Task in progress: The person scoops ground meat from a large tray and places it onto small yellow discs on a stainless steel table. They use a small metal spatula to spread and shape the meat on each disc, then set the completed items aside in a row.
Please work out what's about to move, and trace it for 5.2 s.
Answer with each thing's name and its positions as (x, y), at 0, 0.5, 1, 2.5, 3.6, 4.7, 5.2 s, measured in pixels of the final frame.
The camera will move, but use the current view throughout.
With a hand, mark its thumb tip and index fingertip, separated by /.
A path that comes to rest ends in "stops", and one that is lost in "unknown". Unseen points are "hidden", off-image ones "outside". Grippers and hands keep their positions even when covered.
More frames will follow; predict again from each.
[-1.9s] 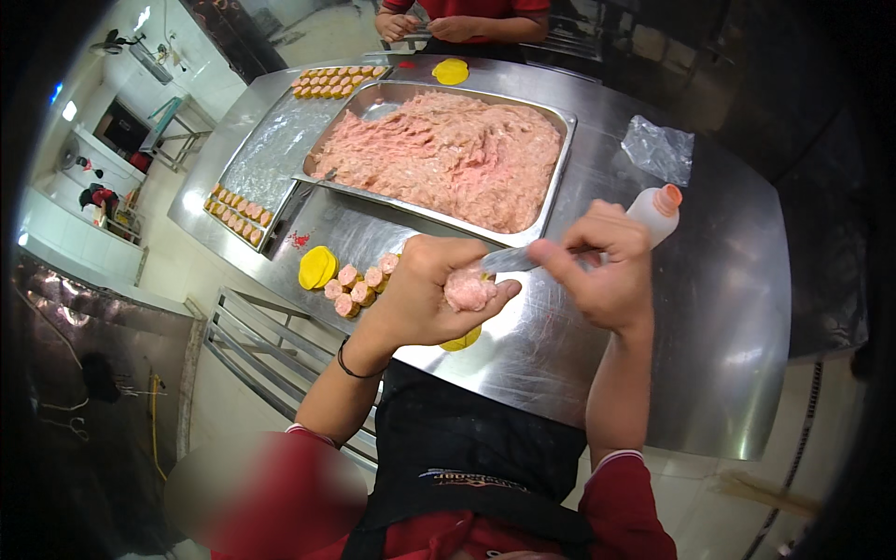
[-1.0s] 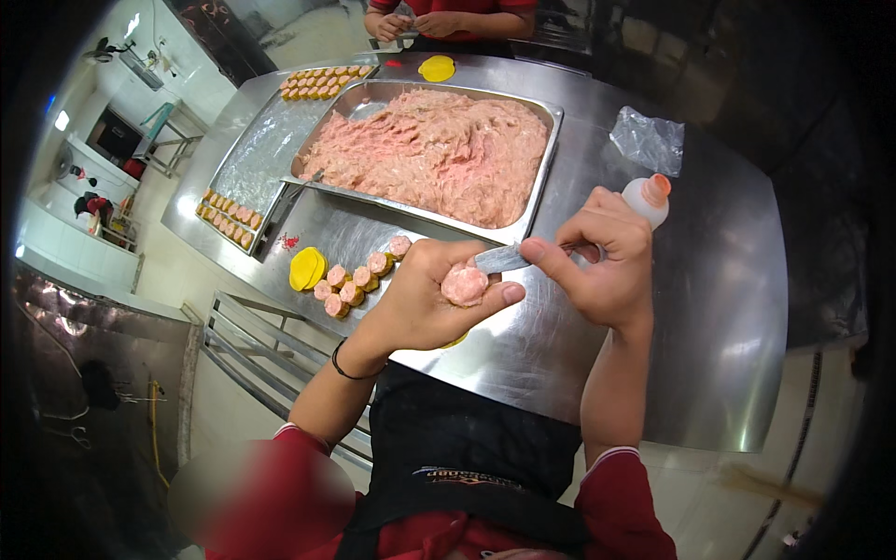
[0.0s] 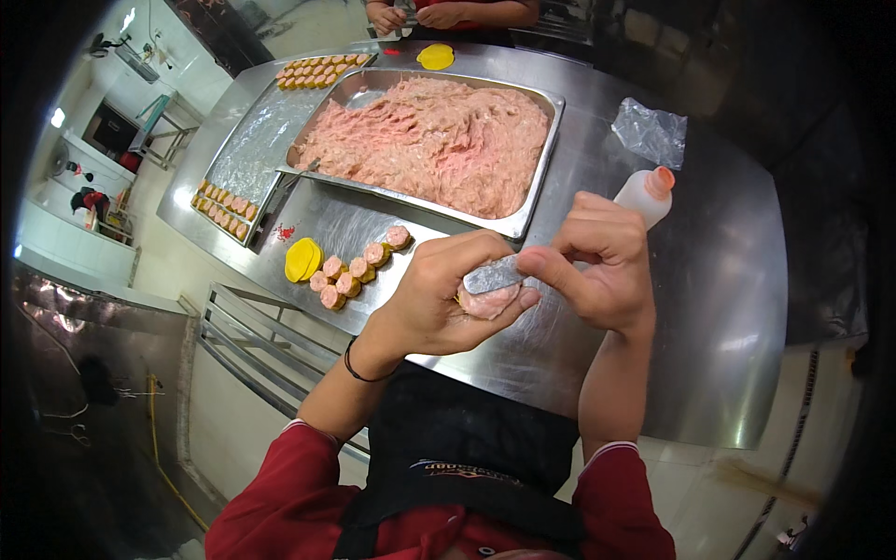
small metal spatula: (497, 274) (556, 239) (495, 283) (495, 274) (558, 228) (551, 256) (548, 254)
meat dumpling in yellow wrapper: (487, 297) (483, 267) (468, 301) (462, 283) (478, 309) (505, 351) (505, 352)
left hand: (527, 300)/(509, 274) (514, 300)/(506, 249) (512, 310)/(484, 292) (511, 298)/(482, 279) (504, 326)/(494, 316) (529, 358)/(524, 349) (528, 358)/(523, 349)
right hand: (524, 259)/(564, 267) (563, 228)/(601, 249) (515, 269)/(565, 279) (521, 256)/(579, 263) (577, 237)/(577, 242) (573, 278)/(566, 259) (570, 278)/(563, 258)

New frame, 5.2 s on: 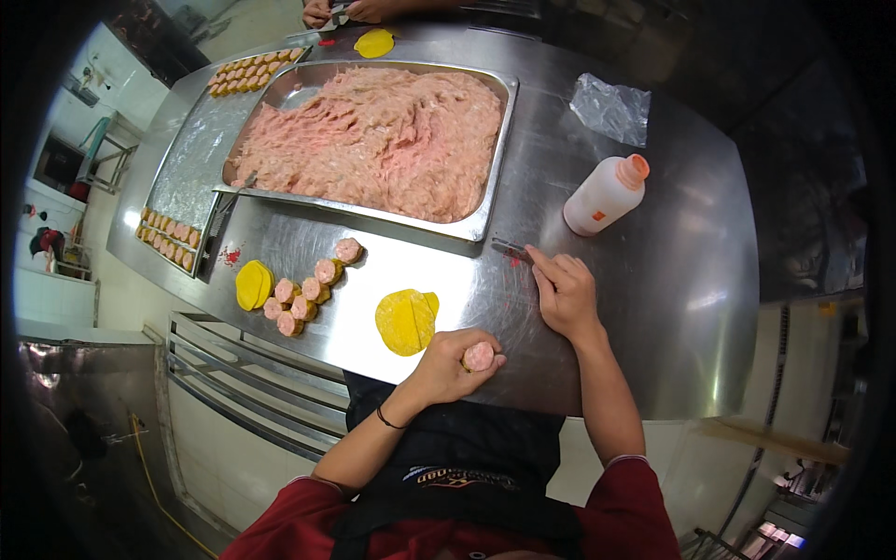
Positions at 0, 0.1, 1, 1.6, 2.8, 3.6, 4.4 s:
small metal spatula: (511, 248) (514, 244) (539, 245) (532, 242) (443, 278) (490, 281) (554, 280)
meat dumpling in yellow wrapper: (477, 357) (478, 357) (480, 351) (478, 342) (416, 281) (412, 295) (294, 253)
left hand: (503, 360)/(496, 352) (503, 360)/(496, 351) (505, 357)/(493, 349) (503, 346)/(491, 339) (456, 285)/(433, 282) (448, 308)/(427, 297) (300, 266)/(293, 242)
right hand: (537, 271)/(528, 251) (539, 270)/(532, 252) (558, 264)/(554, 260) (550, 264)/(545, 259) (491, 297)/(478, 281) (536, 305)/(517, 279) (568, 304)/(565, 282)

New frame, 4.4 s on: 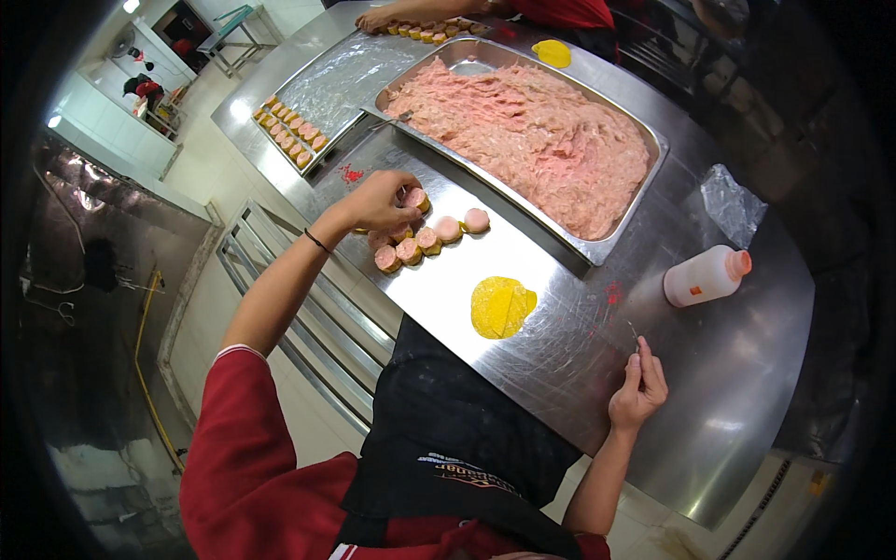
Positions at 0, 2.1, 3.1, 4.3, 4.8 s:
small metal spatula: (633, 330) hidden (687, 362) stops
left hand: (417, 214)/(418, 191) (510, 323)/(512, 284) (639, 357)/(696, 305) (648, 374)/(668, 345) (510, 321)/(504, 284)

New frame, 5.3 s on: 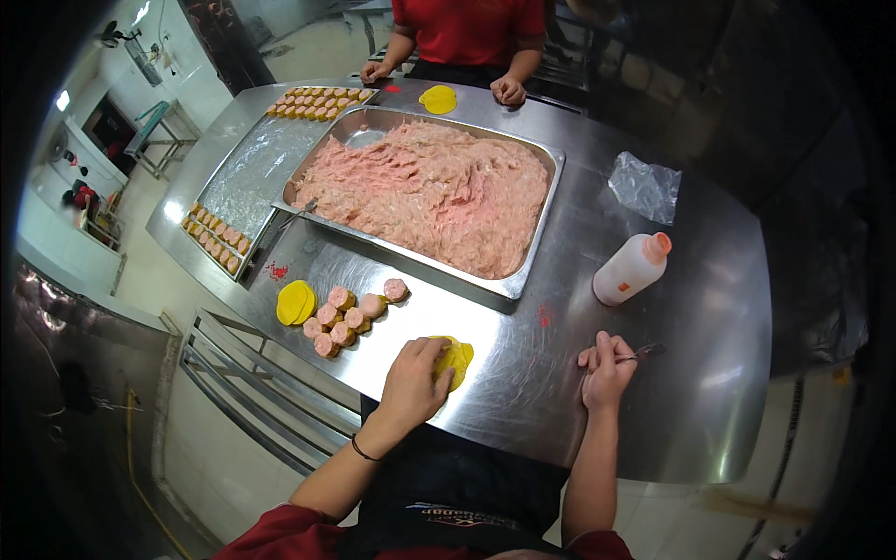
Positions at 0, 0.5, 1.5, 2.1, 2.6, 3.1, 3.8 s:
small metal spatula: (648, 351) (643, 349) (510, 210) (501, 207) (495, 205) (469, 183) (480, 200)
left hand: (452, 371)/(446, 353) (456, 363)/(451, 359) (424, 366)/(425, 354) stops
right hand: (603, 332)/(602, 359) (599, 332)/(598, 357) (537, 221)/(537, 219) (498, 179)/(500, 179) (506, 199)/(507, 194) (489, 186)/(491, 184) (487, 200)/(489, 201)

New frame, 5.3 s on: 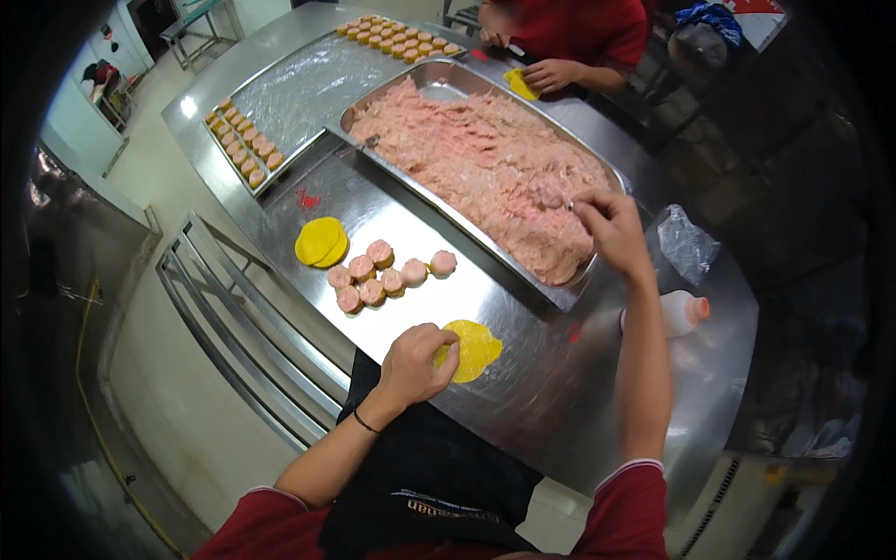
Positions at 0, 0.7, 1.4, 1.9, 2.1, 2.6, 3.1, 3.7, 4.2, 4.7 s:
small metal spatula: (559, 202) (595, 245) (624, 254) (621, 255) (617, 256) (567, 241) (539, 245) (570, 236) (523, 307) (563, 319)
yellow wrapper disc with meat filling: (469, 350) (458, 348) (480, 366) (512, 312) (505, 293) (550, 265) (493, 215) (581, 239) (488, 304) (472, 332)
left hand: (454, 348)/(452, 344) (460, 342)/(457, 336) (493, 362)/(499, 356) (501, 313)/(507, 296) (512, 290)/(520, 276) (510, 223)/(560, 225) (448, 185)/(503, 177) (524, 309)/(523, 183) (536, 330)/(504, 316) (512, 361)/(488, 344)
right hand: (576, 210)/(572, 213) (610, 257)/(600, 256) (639, 269)/(626, 265) (635, 272)/(624, 268) (631, 272)/(620, 265) (593, 268)/(583, 243) (580, 276)/(568, 248) (593, 276)/(588, 247) (558, 323)/(540, 299) (601, 334)/(585, 313)

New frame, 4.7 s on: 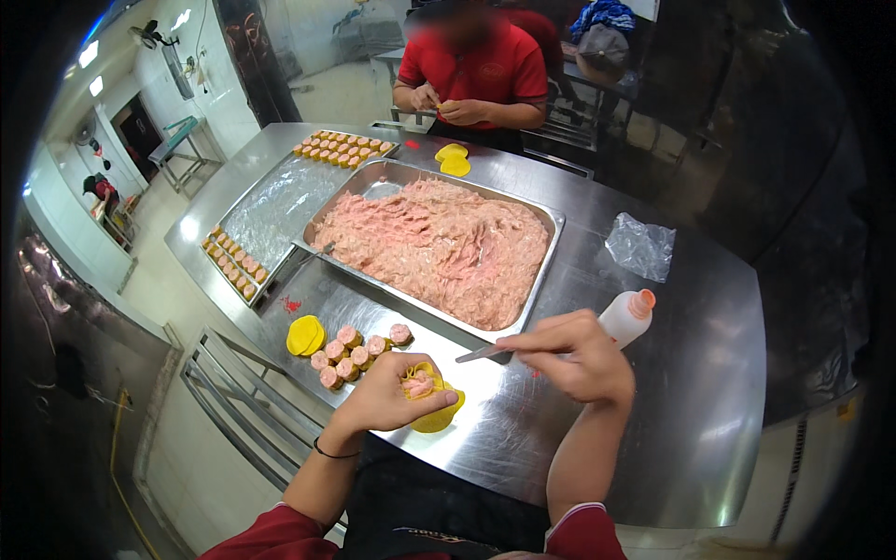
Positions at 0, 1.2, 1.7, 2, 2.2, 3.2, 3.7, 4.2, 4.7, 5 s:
small metal spatula: (479, 353) (532, 270) (466, 274) (471, 287) (471, 281) (474, 318) (451, 345) (491, 331) (500, 341) (479, 350)
yellow wrapper disc with meat filling: (419, 382) (386, 407) (401, 409) (403, 408) (403, 408) (408, 374) (446, 363) (438, 363) (451, 379) (459, 372)
left hand: (457, 401)/(438, 391) (412, 398)/(399, 404) (419, 399)/(409, 402) (420, 399)/(411, 402) (420, 398)/(410, 401) (440, 379)/(422, 368) (489, 369)/(467, 357) (474, 380)/(451, 369) (489, 394)/(468, 383) (504, 389)/(483, 377)
right hand: (523, 357)/(497, 343) (551, 293)/(543, 294) (483, 274)/(489, 274) (483, 283)/(487, 284) (485, 283)/(487, 285) (496, 322)/(492, 324) (473, 333)/(487, 339) (512, 319)/(526, 327) (520, 331)/(530, 329) (501, 345)/(517, 342)

